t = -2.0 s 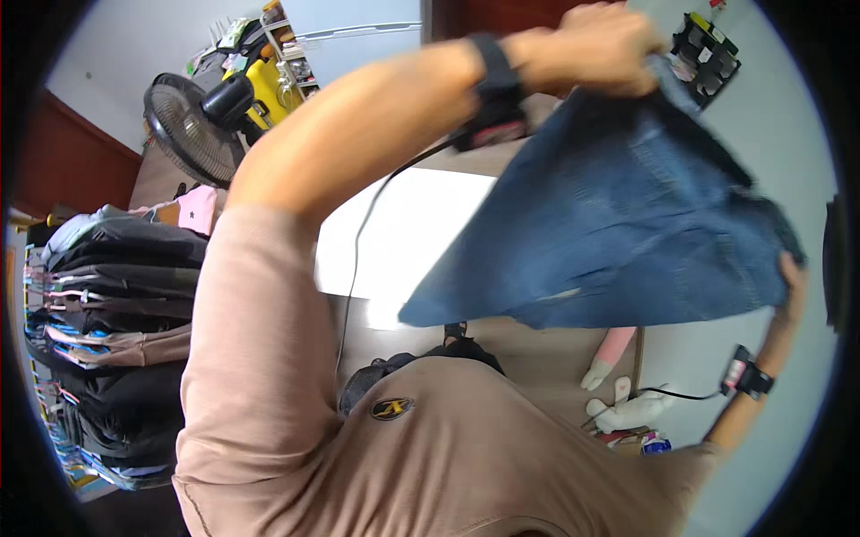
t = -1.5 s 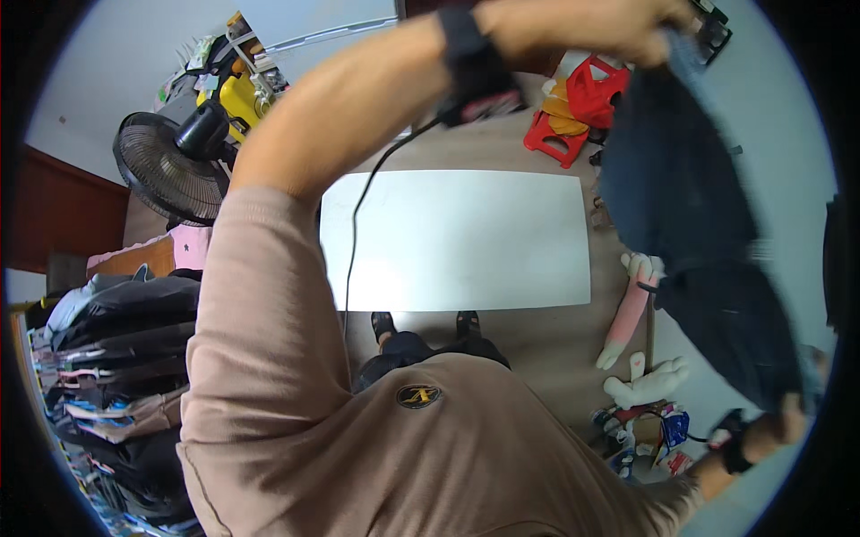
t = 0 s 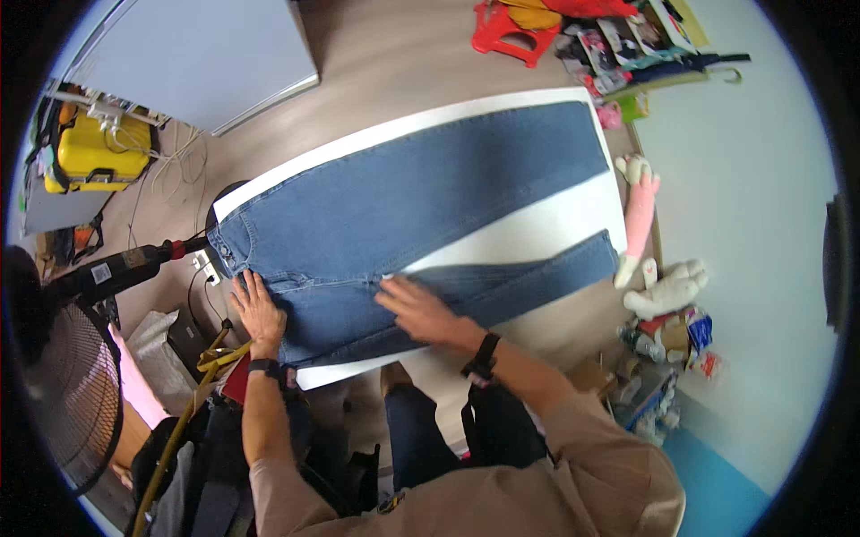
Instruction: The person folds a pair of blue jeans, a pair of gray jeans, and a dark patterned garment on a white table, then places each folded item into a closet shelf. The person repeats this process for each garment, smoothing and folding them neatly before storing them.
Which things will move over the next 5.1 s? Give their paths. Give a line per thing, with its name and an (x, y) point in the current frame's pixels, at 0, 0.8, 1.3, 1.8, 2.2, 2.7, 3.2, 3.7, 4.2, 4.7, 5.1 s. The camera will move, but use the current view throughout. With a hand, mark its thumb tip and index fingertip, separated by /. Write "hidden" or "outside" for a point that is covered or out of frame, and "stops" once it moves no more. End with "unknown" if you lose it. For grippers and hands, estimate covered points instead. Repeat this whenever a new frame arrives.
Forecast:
blue jeans: (376, 235) (417, 212) (434, 214) (417, 222) (438, 223) (448, 217) (433, 221) (420, 225) (401, 221) (398, 221) (412, 221)
left hand: (268, 307)/(254, 272) (373, 331)/(350, 290) (388, 312)/(350, 280) (403, 321)/(375, 282) (405, 320)/(372, 281) (398, 314)/(364, 284) (324, 245)/(283, 238) (324, 236)/(285, 226) (321, 289)/(279, 286) (327, 299)/(290, 282) (234, 240)/(227, 192)
right hand: (403, 316)/(384, 292) (586, 263)/(584, 259) (612, 270)/(610, 266) (589, 244)/(589, 228) (592, 220)/(593, 215) (594, 184)/(591, 174) (562, 160)/(564, 137) (566, 158)/(567, 135) (520, 196)/(520, 168) (532, 184)/(518, 156) (542, 115)/(519, 90)

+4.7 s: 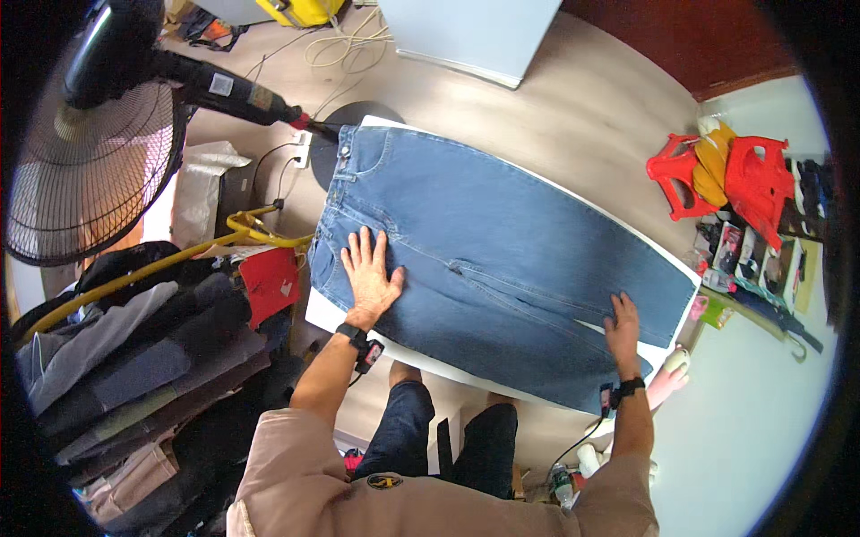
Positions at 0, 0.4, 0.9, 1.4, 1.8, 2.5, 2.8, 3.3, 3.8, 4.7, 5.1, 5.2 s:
blue jeans: (500, 262) (512, 273) (526, 279) (558, 314) (506, 336) (516, 336) (513, 332) (486, 332) (433, 316) (428, 292) stops
left hand: (394, 268)/(380, 230) (364, 156)/(394, 115) (347, 146)/(359, 136) (294, 201)/(304, 181) (294, 301)/(303, 277) (346, 331)/(355, 307) (386, 363)/(395, 335) (587, 396)/(579, 376) (434, 354)/(434, 351) (318, 224)/(321, 219) (294, 218)/(289, 216) (311, 233)/(307, 223)
right hand: (608, 320)/(618, 292) (658, 277)/(659, 245) (659, 287)/(665, 271) (674, 354)/(680, 347) (593, 424)/(602, 408) (598, 401)/(602, 402) (598, 396)/(598, 390) (551, 407)/(560, 393) (441, 427)/(438, 404) (459, 336)/(453, 335) stops

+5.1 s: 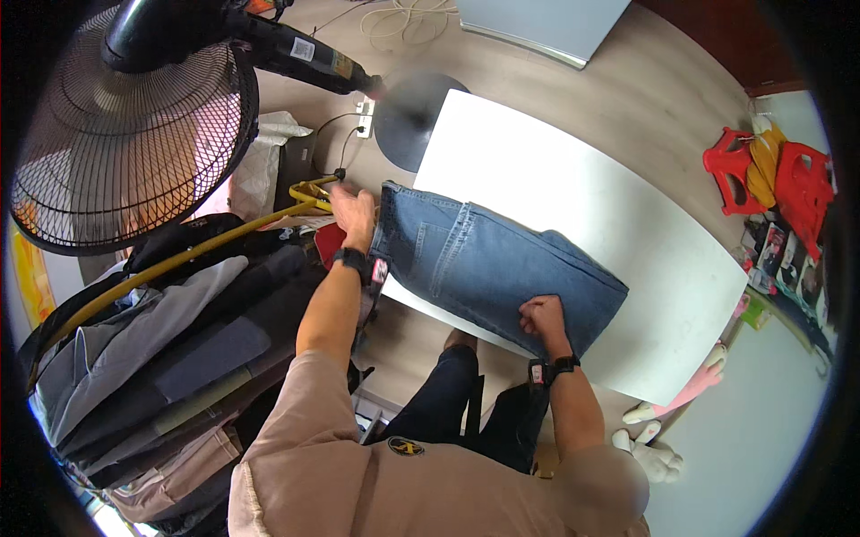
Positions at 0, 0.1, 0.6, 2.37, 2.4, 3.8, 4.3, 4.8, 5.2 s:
blue jeans: (497, 266) (492, 266) (493, 264) (488, 272) (496, 273) (556, 284) (558, 285) (565, 291) (532, 263)
left hand: (354, 192)/(349, 189) (378, 207)/(373, 197) (468, 250)/(450, 248) (382, 221)/(381, 219) (393, 226)/(389, 224) (520, 271)/(519, 235) (554, 296)/(565, 266) (541, 292)/(559, 254) (459, 245)/(457, 236)
right hand: (522, 309)/(518, 309) (522, 308)/(517, 308) (520, 306)/(515, 305) (562, 315)/(570, 301) (570, 317)/(580, 303) (584, 295)/(596, 272) (618, 326)/(634, 313) (615, 346)/(617, 329) (467, 282)/(487, 246)

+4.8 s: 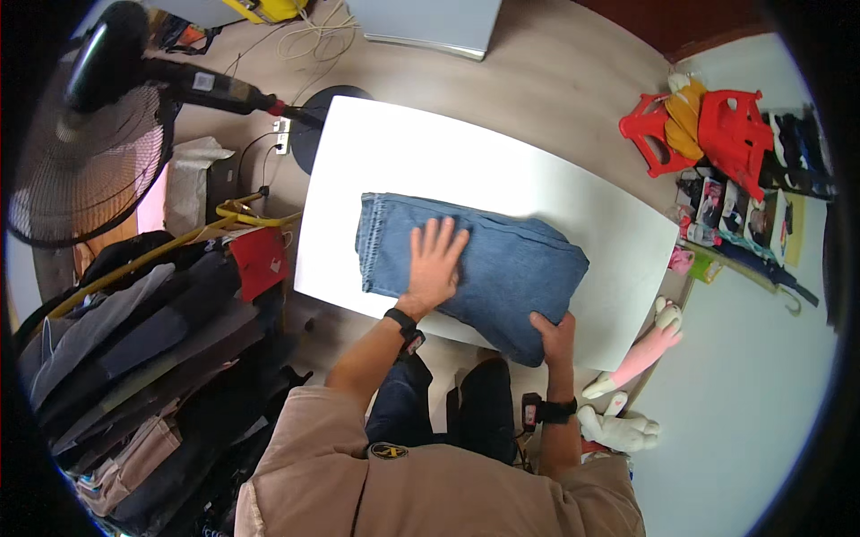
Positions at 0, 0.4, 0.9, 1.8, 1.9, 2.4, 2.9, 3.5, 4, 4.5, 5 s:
blue jeans: (473, 268) (435, 245) (433, 249) (312, 431) (292, 471) outside hidden hidden hidden hidden hidden
left hand: (452, 273)/(462, 234) (367, 236)/(370, 231) (396, 244)/(397, 234) (327, 455)/(314, 442) (316, 491)/(305, 484) outside unknown
right hand: (532, 317)/(536, 301) (374, 267)/(389, 232) (446, 294)/(461, 264) (431, 299)/(430, 291) (385, 324)/(383, 313) (294, 395)/(295, 388) (279, 420)/(283, 417) (272, 446)/(274, 442) outside unknown

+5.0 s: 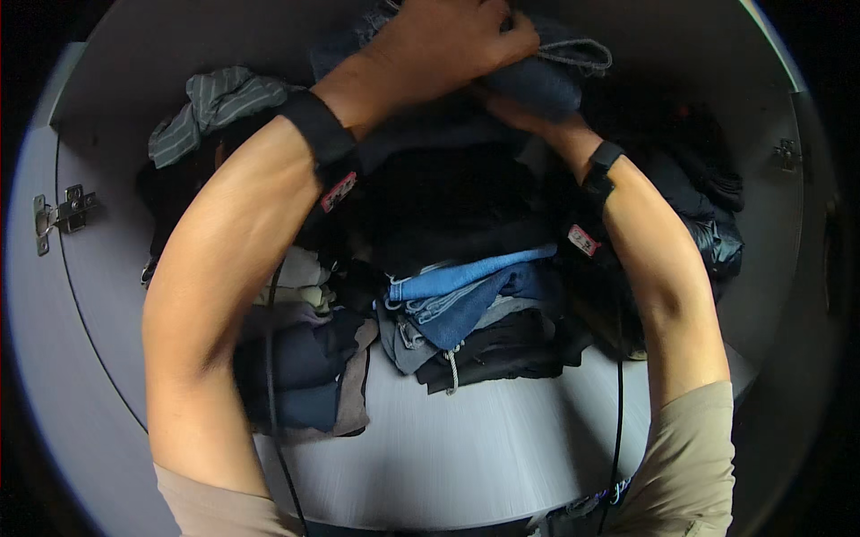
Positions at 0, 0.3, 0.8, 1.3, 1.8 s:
blue jeans: (477, 87) (478, 99) (468, 109) (473, 102) (454, 136)
left hand: (496, 40)/(508, 19) (470, 72)/(491, 51) (445, 72)/(474, 62) (455, 78)/(471, 62) (437, 128)/(443, 110)
right hand: (472, 87)/(469, 59) (470, 127)/(456, 116) (455, 151)/(456, 145) (403, 126)/(392, 114) (483, 75)/(473, 61)

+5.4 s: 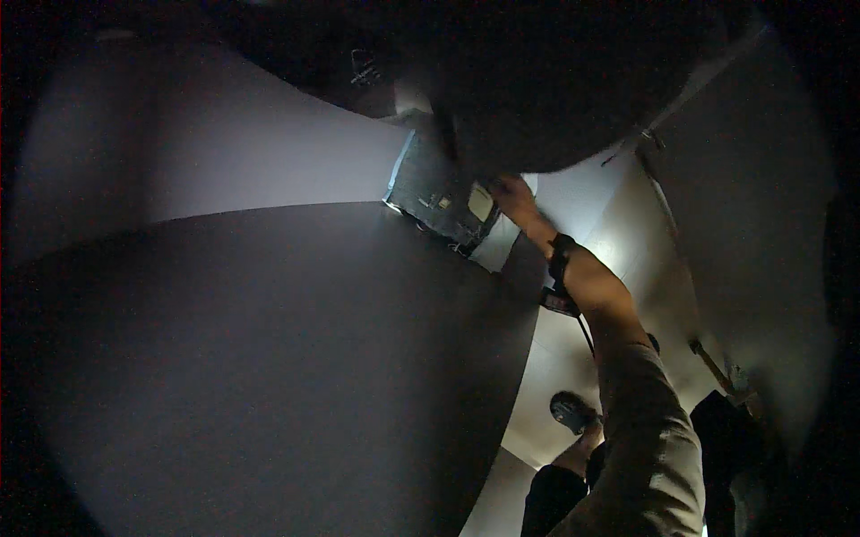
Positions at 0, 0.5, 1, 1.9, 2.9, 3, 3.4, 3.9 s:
gray jeans: (441, 192) (574, 356) outside hidden hidden hidden outside hidden
right hand: (484, 188)/(487, 171) (596, 437)/(587, 411) outside unknown

